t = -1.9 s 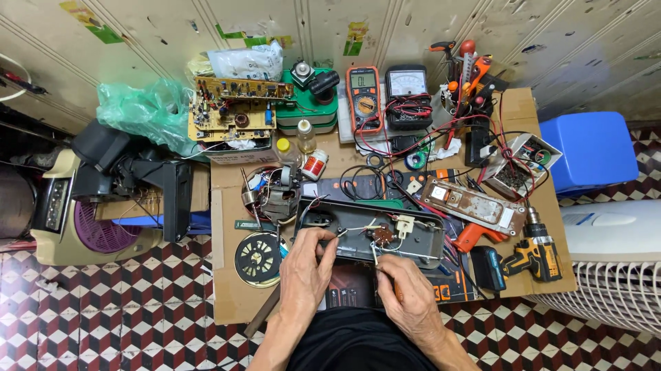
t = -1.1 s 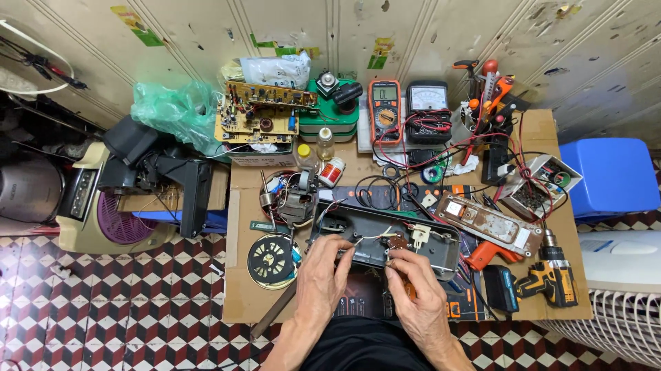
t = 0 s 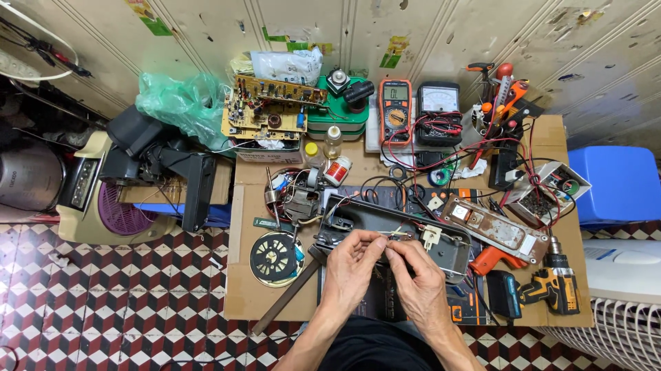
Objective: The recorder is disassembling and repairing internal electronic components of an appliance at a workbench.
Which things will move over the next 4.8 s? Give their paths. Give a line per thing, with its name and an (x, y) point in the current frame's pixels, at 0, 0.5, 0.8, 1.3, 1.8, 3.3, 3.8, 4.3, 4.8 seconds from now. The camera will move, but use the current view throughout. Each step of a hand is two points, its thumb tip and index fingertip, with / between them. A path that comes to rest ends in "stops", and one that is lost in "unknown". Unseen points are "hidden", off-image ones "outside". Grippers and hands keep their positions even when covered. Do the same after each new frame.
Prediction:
dark grey appliance housing with wiring: (393, 239) (392, 239) (389, 236) (386, 236) (370, 234) (391, 248) stops
left hand: (381, 243)/(382, 241) (374, 239)/(374, 238) (319, 231)/(302, 214) (323, 231)/(318, 214) (321, 230)/(312, 217) (393, 253)/(386, 248) (393, 251)/(386, 248) (389, 249)/(384, 250) (393, 260)/(393, 250)
right hand: (390, 255)/(390, 244) (385, 257)/(387, 248) (380, 257)/(382, 252) (345, 204)/(338, 175) (408, 233)/(412, 225) (433, 262)/(428, 253) (413, 260)/(414, 252) (423, 251)/(421, 237) (425, 248)/(428, 234)

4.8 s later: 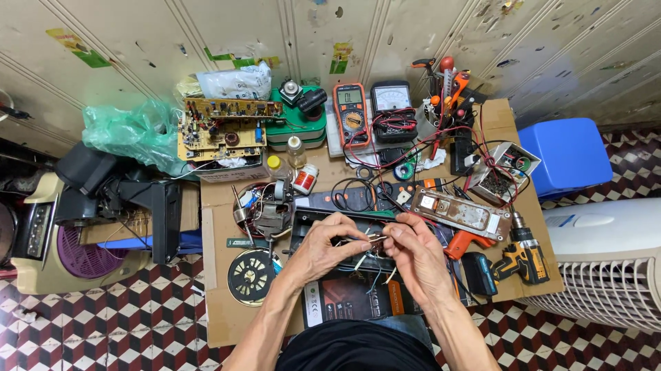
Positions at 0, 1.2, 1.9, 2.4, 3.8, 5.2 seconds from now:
dark grey appliance housing with wiring: (359, 241) (364, 233) stops
small cream wire sleeve: (390, 276) (390, 269) (394, 266) (408, 273) (321, 230) (366, 222)
left hand: (366, 248)/(365, 239) (347, 237)/(336, 206) (363, 254)/(358, 249) (403, 281)/(400, 267) (323, 233)/(316, 227) (368, 226)/(367, 217)
right hand: (395, 232)/(395, 218) (399, 262)/(402, 257) (399, 270)/(400, 255) (396, 265)/(396, 253) (390, 260)/(386, 249) (382, 265)/(380, 253)

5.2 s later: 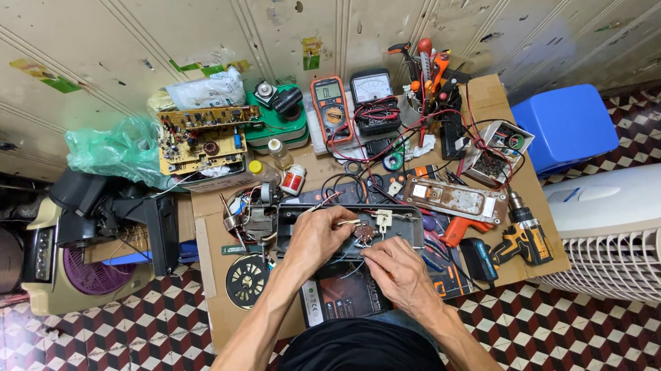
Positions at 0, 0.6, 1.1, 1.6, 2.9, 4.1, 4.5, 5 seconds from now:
dark grey appliance housing with wiring: (349, 231) (349, 231) (351, 228) (340, 230) (340, 227) (374, 236) (357, 260) (363, 245)
left hand: (353, 226)/(352, 216) (339, 220)/(338, 219) (346, 244)/(344, 233) (327, 236)/(320, 226) (323, 233)/(293, 219) (353, 234)/(336, 218) (349, 250)/(325, 247) (335, 243)/(330, 237)
right hand: (369, 263)/(366, 251) (368, 263)/(366, 252) (369, 257)/(370, 246) (335, 230)/(334, 227) (519, 164)/(516, 165) (428, 212)/(424, 213) (402, 258)/(390, 245) (402, 229)/(391, 232)

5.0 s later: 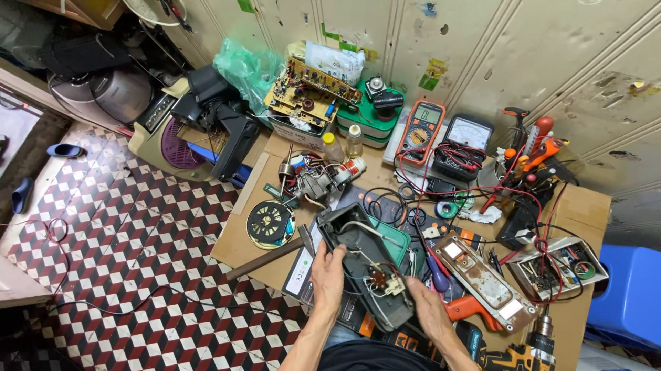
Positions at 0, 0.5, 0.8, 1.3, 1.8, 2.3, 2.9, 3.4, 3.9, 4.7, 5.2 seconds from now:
dark grey appliance housing with wiring: (365, 268) (368, 253) (366, 246) (370, 244) (375, 240) (371, 240) (369, 241) (366, 245) (367, 248) (356, 239) (355, 241)
green plastic lid: (393, 242) (393, 242) (393, 242) (393, 242) (393, 242) (393, 242) (370, 280) (383, 296) (413, 283) (426, 271) (413, 283)
left hand: (341, 247)/(343, 241) (344, 233)/(336, 218) (341, 238)/(333, 225) (338, 243)/(342, 234) (352, 257)/(348, 250) (347, 260)/(335, 246) (352, 266)/(355, 259) (363, 292)/(359, 279) (384, 289)/(381, 273) (382, 287)/(387, 280) (379, 285)/(384, 281)
right hand: (408, 282)/(399, 279) (422, 253)/(412, 273) (422, 243)/(415, 248) (432, 248)/(417, 252) (443, 260)/(428, 255) (431, 266)/(427, 257) (433, 267)/(428, 259) (429, 268)/(424, 260) (438, 273)/(427, 266) (425, 290)/(413, 284) (424, 285)/(419, 275)

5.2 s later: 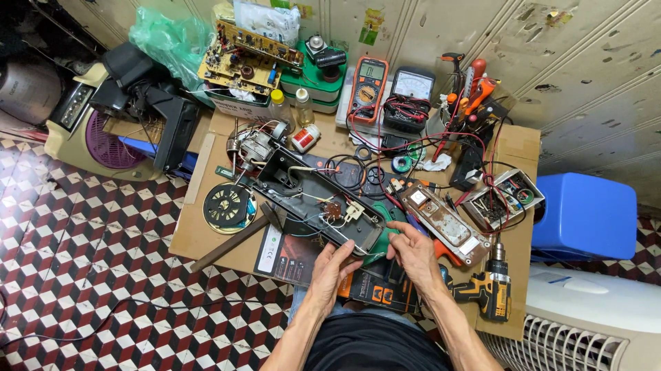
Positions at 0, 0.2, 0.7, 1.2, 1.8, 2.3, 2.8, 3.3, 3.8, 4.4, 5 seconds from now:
dark grey appliance housing with wiring: (318, 204) (318, 204) (314, 203) (315, 206) (312, 209) (314, 204) (321, 209) (317, 205) (326, 207) (339, 199) (343, 199)
yellow and black cordless drill: (486, 291) (486, 291) (486, 291) (486, 291) (486, 291) (486, 291) (483, 297) (494, 301) (488, 291) (476, 269) (496, 248)
blue-handled pliers: hidden hidden hidden hidden hidden (380, 273) (397, 262) stops
left hand: (348, 242)/(353, 238) (348, 243)/(353, 239) (342, 241)/(351, 241) (341, 241)/(352, 241) (338, 244)/(348, 242) (345, 246)/(351, 244) (342, 237)/(346, 236) (340, 232)/(339, 230) (342, 233)/(339, 229) (384, 227)/(378, 222) (379, 196)/(371, 201)
right hand: (391, 235)/(385, 226) (391, 233)/(385, 223) (394, 238)/(385, 221) (390, 240)/(384, 219) (387, 244)/(379, 220) (388, 286)/(385, 255) (476, 297)/(475, 301) (479, 296)/(478, 297) unknown

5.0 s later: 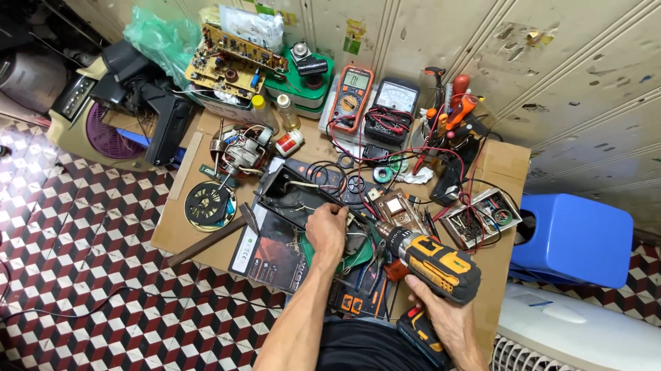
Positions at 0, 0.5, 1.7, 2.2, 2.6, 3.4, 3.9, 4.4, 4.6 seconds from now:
yellow and black cordless drill: (436, 268) (426, 265) (402, 249) (402, 249) (401, 249) stops
left hand: (345, 206)/(338, 210) (335, 214)/(333, 219) (334, 223)/(325, 219) (333, 223)/(333, 212) stops
right hand: (411, 280)/(417, 269) (404, 278)/(410, 265) (386, 264)/(393, 256) (386, 265)/(393, 257) (385, 266)/(392, 259) (385, 269)/(391, 252) (384, 267)/(388, 251) (400, 278)/(380, 263) (384, 270)/(387, 252)

